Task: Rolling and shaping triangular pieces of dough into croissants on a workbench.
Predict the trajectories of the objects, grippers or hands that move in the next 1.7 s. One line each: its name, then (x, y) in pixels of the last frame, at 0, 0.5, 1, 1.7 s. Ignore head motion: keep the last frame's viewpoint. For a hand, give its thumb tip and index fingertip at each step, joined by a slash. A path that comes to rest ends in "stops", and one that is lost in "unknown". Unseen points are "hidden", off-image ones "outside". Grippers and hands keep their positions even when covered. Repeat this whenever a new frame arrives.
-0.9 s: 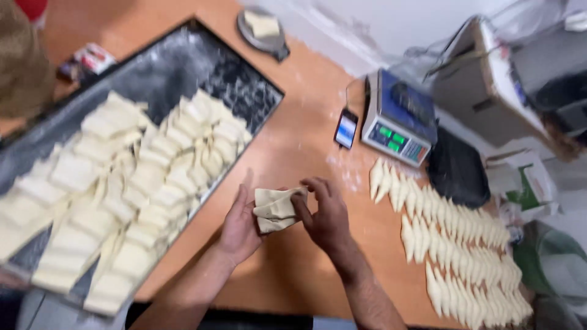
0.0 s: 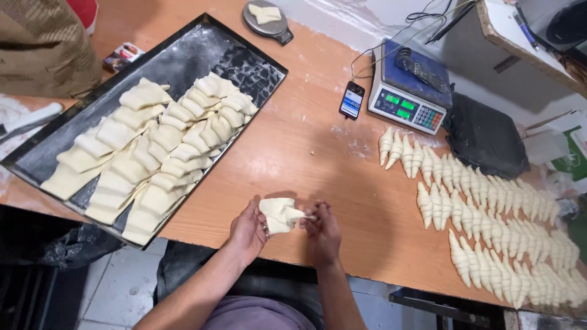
triangular piece of dough: (280, 215) (287, 220) (297, 221) (273, 185)
left hand: (254, 201)/(271, 205) (287, 216)/(292, 210) (310, 220)/(321, 208) (239, 113)/(224, 123)
right hand: (321, 208)/(318, 203) (320, 222)/(329, 213) (303, 232)/(294, 216) (350, 248)/(342, 256)

